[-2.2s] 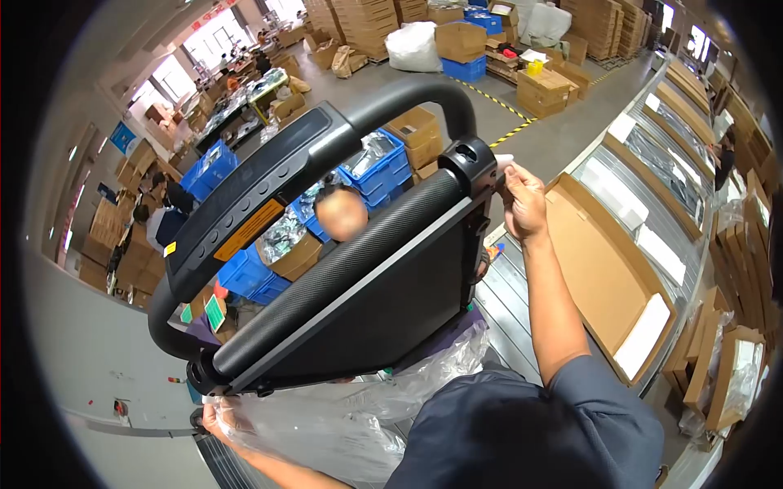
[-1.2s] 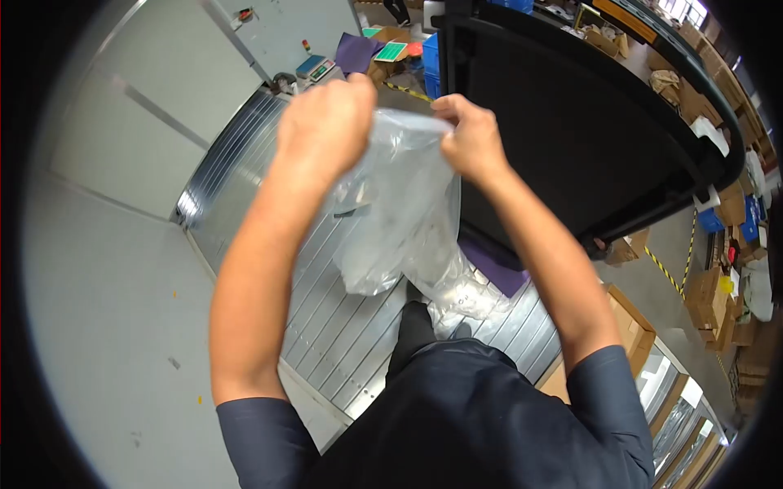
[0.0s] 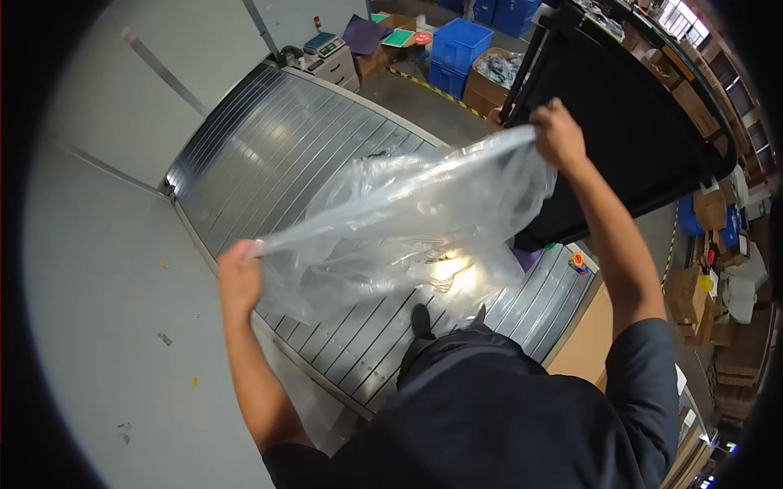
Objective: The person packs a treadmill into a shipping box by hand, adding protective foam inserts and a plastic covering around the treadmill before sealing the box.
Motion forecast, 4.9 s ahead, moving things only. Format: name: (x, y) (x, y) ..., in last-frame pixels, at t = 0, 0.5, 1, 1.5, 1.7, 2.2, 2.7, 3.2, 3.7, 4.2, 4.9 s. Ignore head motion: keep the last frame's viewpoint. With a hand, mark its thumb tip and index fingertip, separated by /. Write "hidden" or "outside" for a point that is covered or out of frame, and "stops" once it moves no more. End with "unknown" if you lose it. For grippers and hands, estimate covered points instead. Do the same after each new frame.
black folded treadmill: (624, 128) (624, 128) (624, 128) (624, 128) (624, 128) (624, 128) (624, 128) (624, 128) (624, 128) (624, 128) (650, 135)
large clear plastic cover: (398, 226) (378, 249) (492, 22) (635, 85) (616, 144) (626, 133) (611, 154) (642, 167) (631, 137) (614, 151) (620, 143)
left hand: (249, 255)/(258, 246) (358, 382)/(359, 385) (495, 169)/(490, 186) (566, 77)/(568, 79) (544, 95)/(542, 98) (522, 149)/(501, 128) (495, 146)/(496, 131) (525, 132)/(527, 120) (533, 142)/(526, 124) (526, 136)/(520, 117) (526, 149)/(519, 150)
right hand: (542, 128)/(536, 119) (487, 151)/(488, 160) outside (713, 214)/(712, 211) (628, 291)/(624, 290) (682, 217)/(692, 225) (675, 257)/(676, 250) (674, 274)/(672, 270) (661, 252)/(659, 249) (660, 256)/(656, 251) (740, 243)/(735, 231)

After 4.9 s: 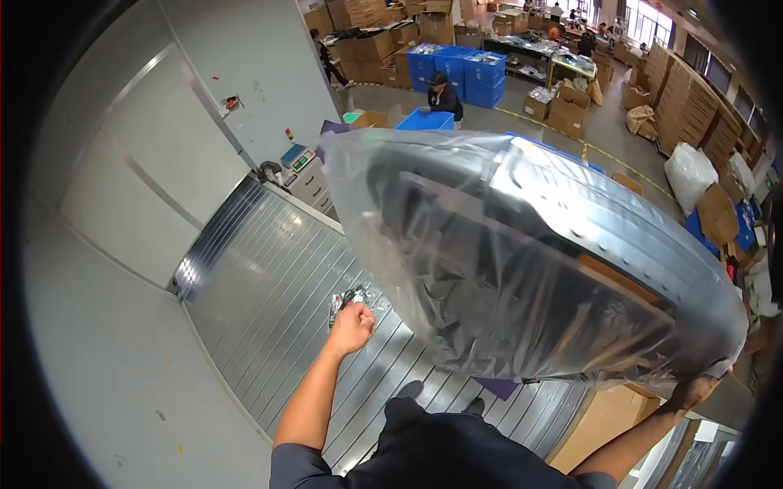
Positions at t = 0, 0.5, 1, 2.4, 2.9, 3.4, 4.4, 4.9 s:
black folded treadmill: (526, 281) (395, 394) outside (571, 480) (588, 483) (589, 468) (610, 440) (590, 460)
large clear plastic cover: (526, 269) (475, 398) outside (571, 481) (587, 480) (588, 466) (612, 439) (590, 460)
left hand: (375, 323)/(372, 321) (364, 332)/(398, 356) (348, 420)/(370, 423) outside outside (550, 476)/(549, 476) (513, 448)/(516, 437) (388, 381)/(376, 378)

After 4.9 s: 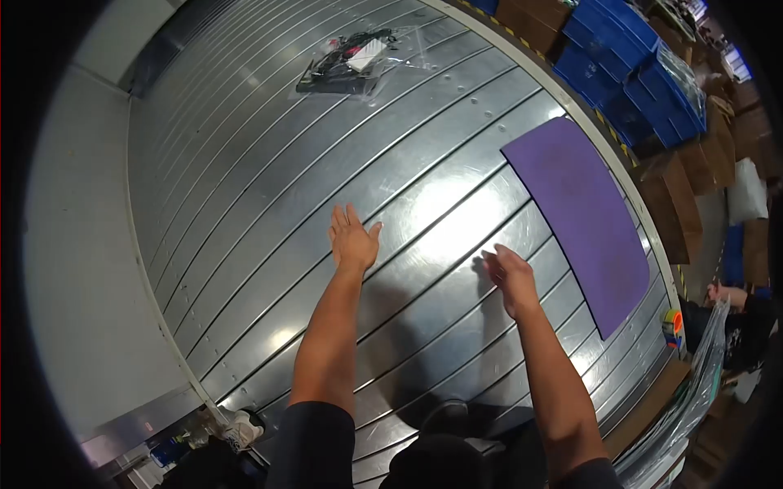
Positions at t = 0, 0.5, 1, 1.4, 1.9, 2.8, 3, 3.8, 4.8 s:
black folded treadmill: (679, 410) (679, 410) (679, 410) (679, 410) (679, 410) (679, 410) (679, 410) (580, 458) (584, 476)
large clear plastic cover: (679, 410) (679, 410) (679, 410) (679, 410) (679, 410) (679, 410) (679, 410) (580, 458) (584, 476)
clear bag of accessories: (355, 64) (355, 64) (356, 69) (426, 110) (614, 424) (595, 488) stops
left hand: (375, 226)/(347, 209) (355, 199)/(328, 184) (356, 198)/(330, 189) (357, 202)/(330, 185) (344, 243)/(340, 222) outside outside outside outside
right hand: (503, 250)/(492, 250) (372, 64)/(403, 76) (386, 53)/(384, 57) (443, 73)/(442, 76) (636, 442)/(634, 442) outside outside outside outside

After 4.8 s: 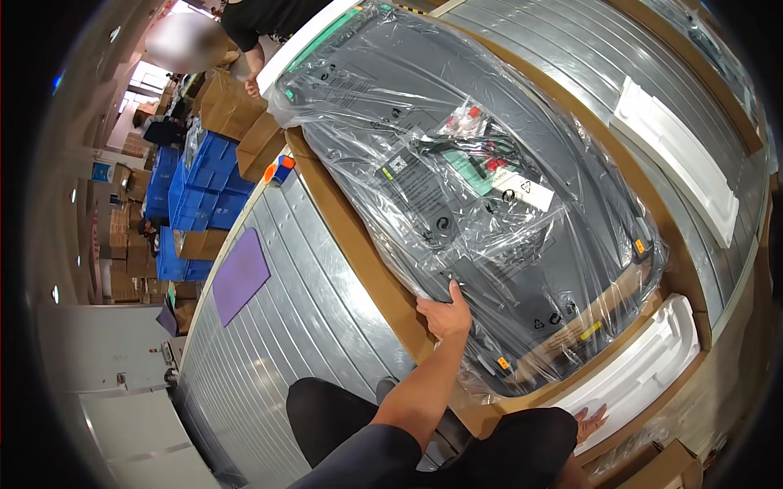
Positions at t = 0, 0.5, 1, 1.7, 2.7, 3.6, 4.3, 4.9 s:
black folded treadmill: (465, 202) (472, 203) (496, 209) (484, 212) (530, 311) (157, 206) stops
large clear plastic cover: (465, 202) (472, 203) (496, 209) (484, 212) (530, 311) (157, 206) stops
white molded foam insert: (630, 373) (629, 375) (624, 392) (624, 396) hidden (618, 457) hidden hidden
long cardboard shipping box: (477, 244) (477, 244) (477, 244) (531, 234) (113, 235) stops
left hand: (454, 284)/(423, 298) (454, 284)/(424, 298) (454, 312)/(461, 302) (463, 333)/(473, 321) (502, 380)/(510, 374) (300, 411)/(298, 402) outside (221, 478)/(235, 483)
right hand: (587, 409)/(604, 406) (587, 410)/(605, 406) (588, 414)/(605, 408) (602, 418)/(622, 419) (602, 431)/(610, 419) (514, 459)/(523, 450) (226, 387)/(237, 372) (163, 281)/(178, 274)

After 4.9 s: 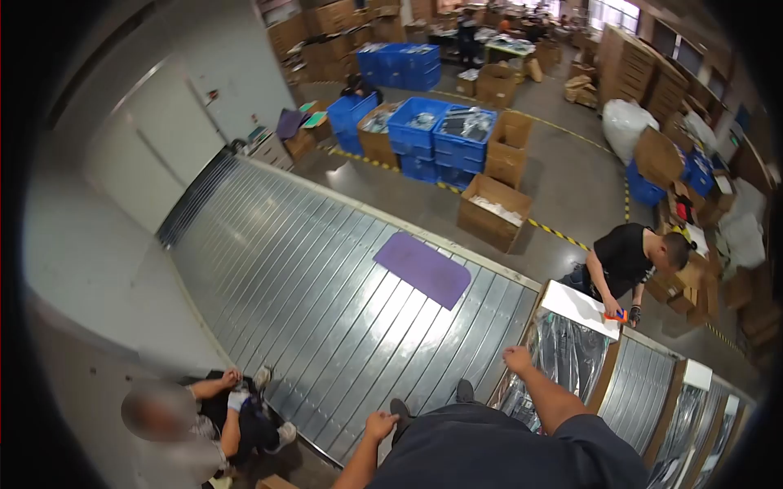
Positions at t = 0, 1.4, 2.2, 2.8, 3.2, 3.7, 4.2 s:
left hand: (397, 418)/(392, 421) (399, 406)/(400, 403) (407, 421)/(407, 414) (409, 415)/(412, 411) (419, 415)/(419, 409) (424, 417)/(423, 410) (427, 418)/(423, 416)
right hand: (503, 354)/(504, 353) (470, 380)/(475, 375) (449, 374)/(453, 367) (440, 378)/(443, 370) (480, 397)/(485, 393) stops

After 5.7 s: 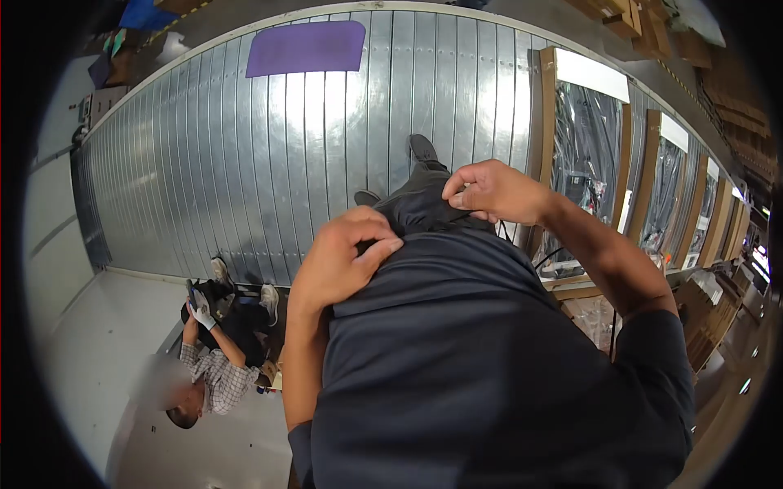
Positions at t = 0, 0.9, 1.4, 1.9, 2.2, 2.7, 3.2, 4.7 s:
left hand: (393, 246)/(392, 239) (441, 284)/(428, 287) (466, 251)/(458, 243) (491, 243)/(483, 226) (487, 234)/(483, 217) (485, 237)/(484, 228) (506, 229)/(502, 225) (449, 200)/(435, 197)
right hand: (455, 204)/(452, 205) (458, 233)/(432, 217) (496, 229)/(474, 220) (506, 225)/(493, 218) (502, 225)/(494, 218) (501, 222)/(497, 216) (528, 217)/(524, 222) (534, 224)/(522, 219)

